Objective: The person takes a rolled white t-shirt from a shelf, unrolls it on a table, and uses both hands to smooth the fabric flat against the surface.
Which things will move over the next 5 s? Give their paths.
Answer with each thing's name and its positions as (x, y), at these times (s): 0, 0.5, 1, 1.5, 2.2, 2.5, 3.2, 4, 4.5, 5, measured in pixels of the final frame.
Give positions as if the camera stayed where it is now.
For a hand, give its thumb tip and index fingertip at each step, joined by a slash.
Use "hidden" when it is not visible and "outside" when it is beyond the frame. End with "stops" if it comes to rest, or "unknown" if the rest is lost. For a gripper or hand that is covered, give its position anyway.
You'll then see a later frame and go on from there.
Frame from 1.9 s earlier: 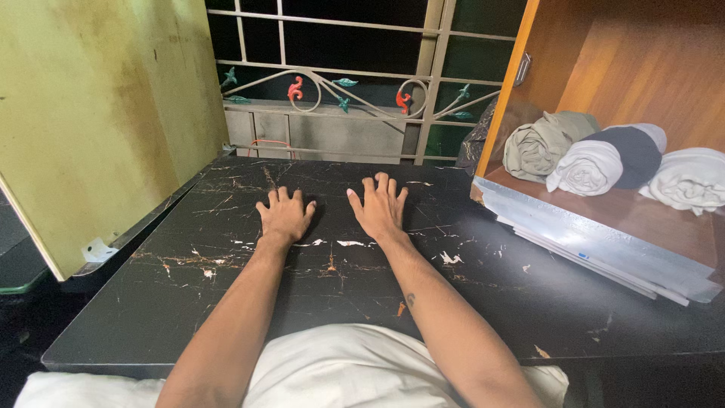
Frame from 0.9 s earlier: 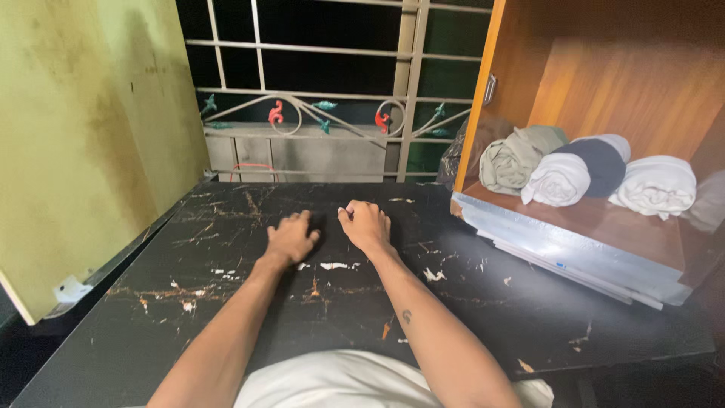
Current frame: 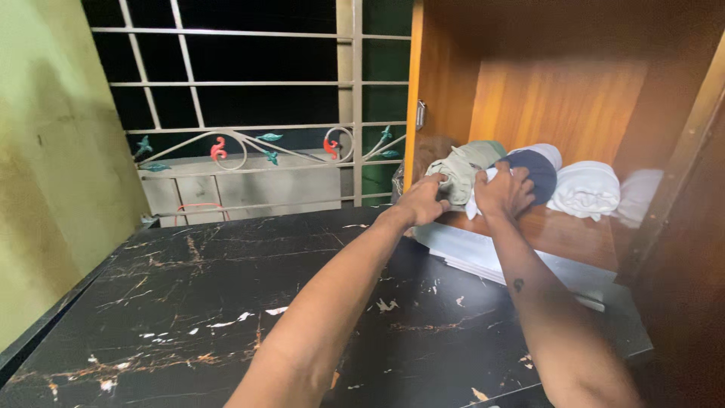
white t-shirt: (489, 188) (497, 189) (438, 144) (301, 189) (230, 254) (232, 256) (234, 255) (239, 265) (232, 261) (240, 262)
left hand: (448, 206)/(444, 177) (454, 212)/(448, 182) (411, 125)/(401, 128) (285, 168)/(301, 174) (213, 229)/(225, 242) (211, 231)/(226, 243) (213, 237)/(212, 253) (222, 236)/(221, 230) (208, 233)/(222, 236) (224, 242)/(223, 246)
right hand: (479, 173)/(498, 165) (489, 180)/(530, 180) (434, 139)/(472, 135) (303, 182)/(331, 181) (244, 237)/(237, 246) (252, 233)/(234, 246) (242, 244)/(266, 244) (241, 245)/(264, 251) (254, 228)/(233, 254) (252, 237)/(238, 256)

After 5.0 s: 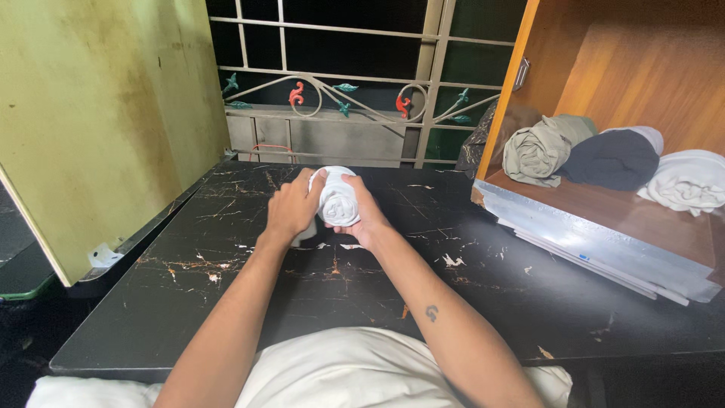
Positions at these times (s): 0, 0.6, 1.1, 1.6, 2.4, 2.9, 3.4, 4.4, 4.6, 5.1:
left hand: (323, 175)/(317, 180) (306, 178)/(290, 182) (349, 217)/(331, 164) (346, 216)/(320, 156) (301, 234)/(300, 178) (336, 224)/(329, 168) (349, 217)/(331, 160) (272, 213)/(277, 184) (320, 237)/(308, 166) (330, 228)/(328, 170)
right hand: (345, 175)/(328, 191) (329, 196)/(363, 179) (338, 178)/(330, 197) (357, 165)/(330, 178) (340, 198)/(372, 180) (336, 182)/(335, 192) (351, 172)/(333, 183) (349, 176)/(341, 189) (346, 174)/(331, 189) (340, 177)/(322, 191)

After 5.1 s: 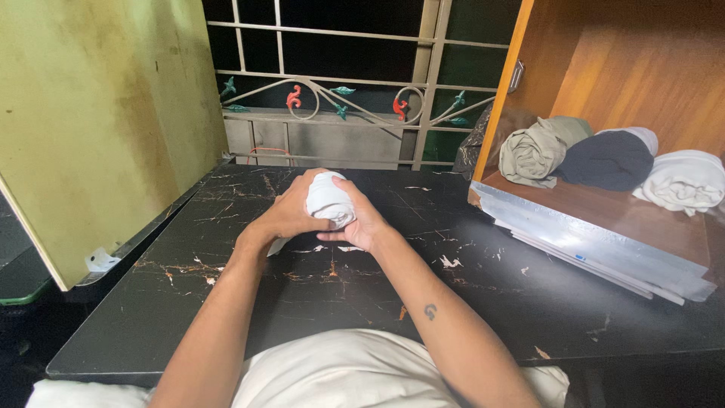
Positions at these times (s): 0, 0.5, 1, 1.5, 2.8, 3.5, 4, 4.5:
left hand: (328, 229)/(326, 172) (275, 209)/(291, 184) (269, 227)/(278, 186) (324, 240)/(330, 185) (284, 232)/(283, 190) (325, 229)/(327, 176) (328, 235)/(318, 165) (276, 200)/(291, 175)
right hand: (338, 179)/(321, 193) (345, 181)/(337, 189) (328, 202)/(352, 191) (319, 195)/(324, 201) (332, 197)/(353, 189) (331, 182)/(317, 196) (339, 177)/(321, 189) (336, 191)/(352, 191)

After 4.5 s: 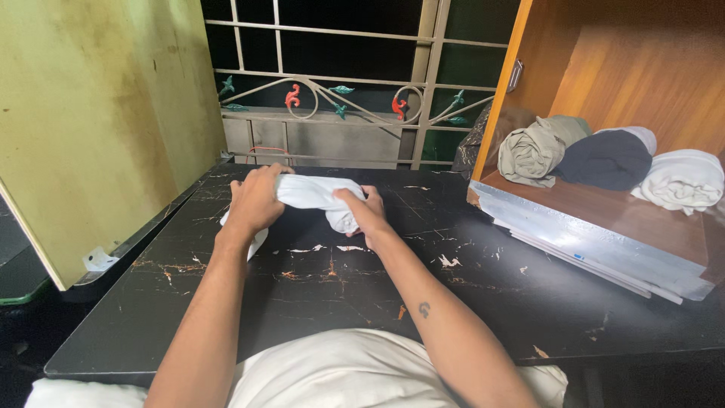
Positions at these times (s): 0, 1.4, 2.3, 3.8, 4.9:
white t-shirt: (323, 195) (324, 198) (323, 196) (331, 208) (329, 197)
left hand: (275, 201)/(290, 175) (328, 224)/(325, 169) (274, 198)/(285, 173) (326, 245)/(315, 178) (307, 231)/(312, 188)
right hand: (335, 192)/(351, 191) (336, 176)/(320, 188) (332, 202)/(359, 187) (337, 197)/(358, 191) (348, 178)/(335, 189)

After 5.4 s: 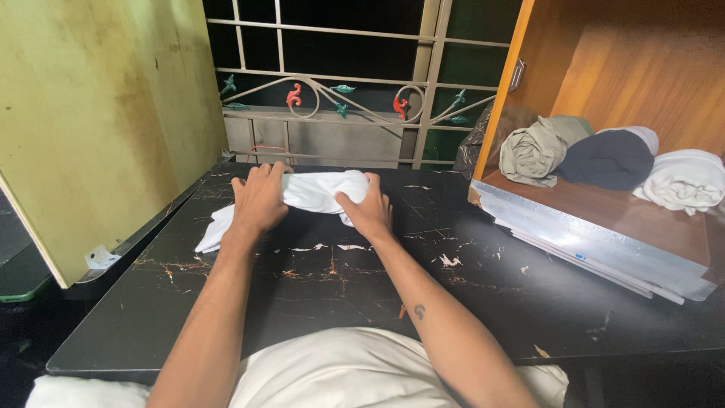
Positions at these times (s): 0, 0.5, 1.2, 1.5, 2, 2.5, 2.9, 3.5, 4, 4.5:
white t-shirt: (323, 193) (328, 204) (324, 198) (324, 196) (326, 200) (326, 192) (320, 192) (324, 199) (304, 195) (330, 205)
left hand: (277, 202)/(288, 173) (325, 246)/(317, 174) (330, 227)/(323, 170) (332, 224)/(323, 167) (336, 227)/(329, 171) (295, 214)/(302, 178) (277, 203)/(287, 173) (279, 241)/(281, 213) (231, 202)/(221, 183) (335, 243)/(326, 177)
right hand: (338, 198)/(368, 175) (333, 200)/(358, 179) (347, 172)/(346, 176) (399, 166)/(362, 178) (334, 180)/(320, 191) (347, 177)/(337, 185) (337, 197)/(364, 175) (372, 171)/(355, 178) (355, 189)/(375, 187) (334, 196)/(354, 183)

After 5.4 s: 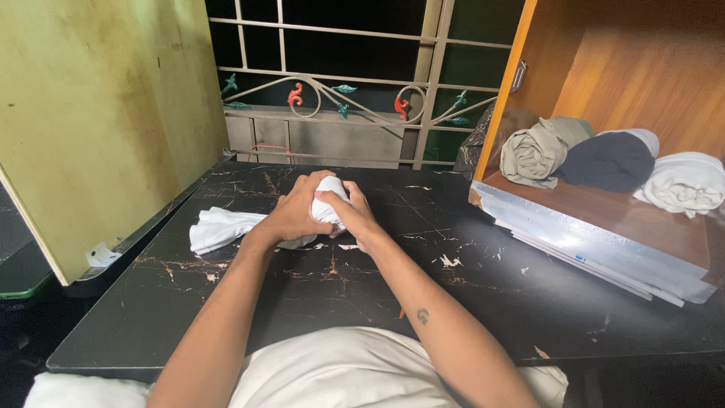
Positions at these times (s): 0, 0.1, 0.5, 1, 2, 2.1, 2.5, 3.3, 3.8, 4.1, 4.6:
left hand: (330, 233)/(332, 175) (329, 231)/(330, 176) (328, 224)/(321, 167) (333, 227)/(328, 171) (333, 230)/(330, 175) (332, 231)/(331, 176) (328, 231)/(325, 170) (295, 239)/(295, 193) (336, 233)/(330, 169) (328, 224)/(319, 164) (338, 236)/(326, 168)
right hand: (320, 193)/(330, 186) (322, 192)/(331, 187) (348, 171)/(324, 185) (333, 180)/(319, 189) (332, 183)/(325, 189) (328, 187)/(323, 194) (349, 176)/(333, 182) (345, 204)/(371, 184) (329, 190)/(333, 190) (347, 171)/(350, 173) (330, 186)/(332, 186)

